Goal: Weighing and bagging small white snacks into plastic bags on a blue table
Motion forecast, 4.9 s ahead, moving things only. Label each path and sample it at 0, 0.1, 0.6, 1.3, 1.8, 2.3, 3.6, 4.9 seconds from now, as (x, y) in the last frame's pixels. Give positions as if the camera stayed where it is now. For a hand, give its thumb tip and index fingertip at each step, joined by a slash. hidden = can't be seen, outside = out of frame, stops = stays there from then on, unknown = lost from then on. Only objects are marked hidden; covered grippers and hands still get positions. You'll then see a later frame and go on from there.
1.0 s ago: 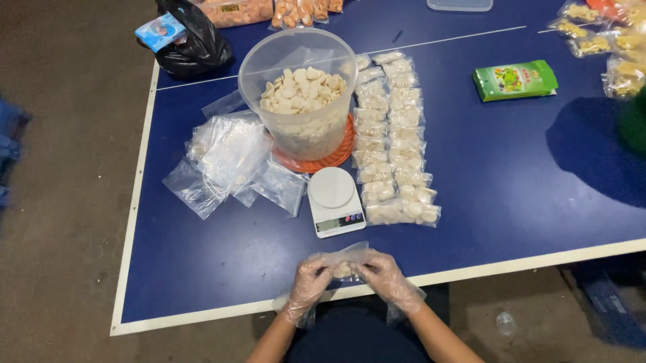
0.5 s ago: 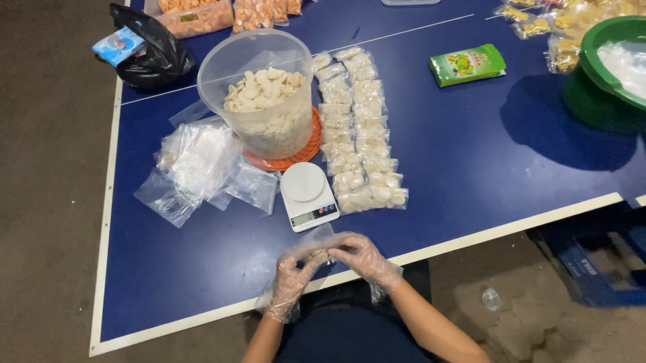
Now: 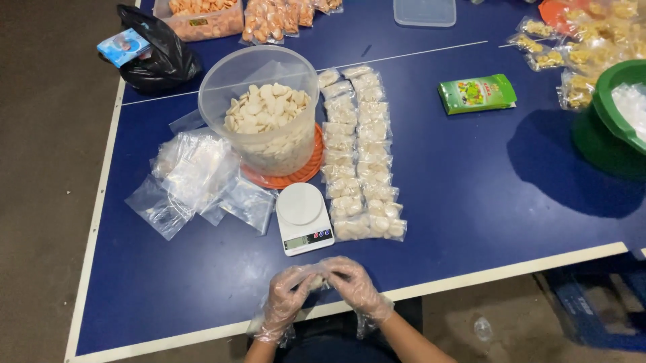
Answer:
small clear bag of white snacks: (316, 278) (315, 276) (306, 264) (301, 267) (290, 239) (290, 217) (293, 208) (291, 218)
left hand: (314, 276)/(315, 270) (313, 273)/(314, 267) (303, 265)/(303, 259) (294, 260)/(298, 257) (275, 230)/(285, 230) (282, 211)/(283, 202) (292, 215)/(287, 201) (274, 212)/(283, 208)
right hand: (323, 275)/(319, 269) (321, 270)/(319, 267) (313, 260)/(308, 256) (304, 267)/(304, 260) (293, 232)/(298, 236) (299, 215)/(305, 210) (291, 218)/(294, 198) (296, 215)/(296, 202)

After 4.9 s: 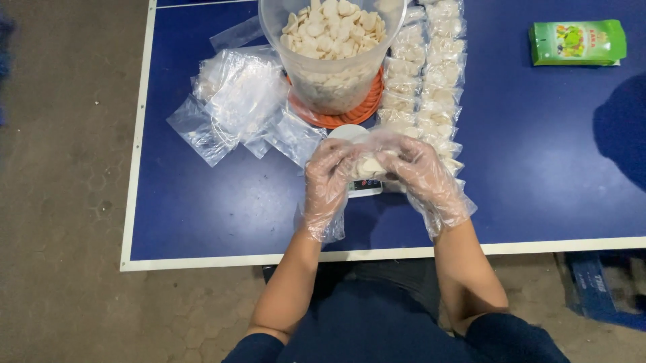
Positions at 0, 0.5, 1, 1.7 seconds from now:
small clear bag of white snacks: (367, 162) (364, 171) (368, 199) (354, 217)
left hand: (353, 154)/(360, 151) (349, 168)/(352, 159) (367, 211)/(363, 197) (350, 229)/(348, 215)
right hand: (373, 160)/(372, 145) (367, 164)/(365, 156) (371, 201)/(364, 197) (362, 204)/(344, 205)

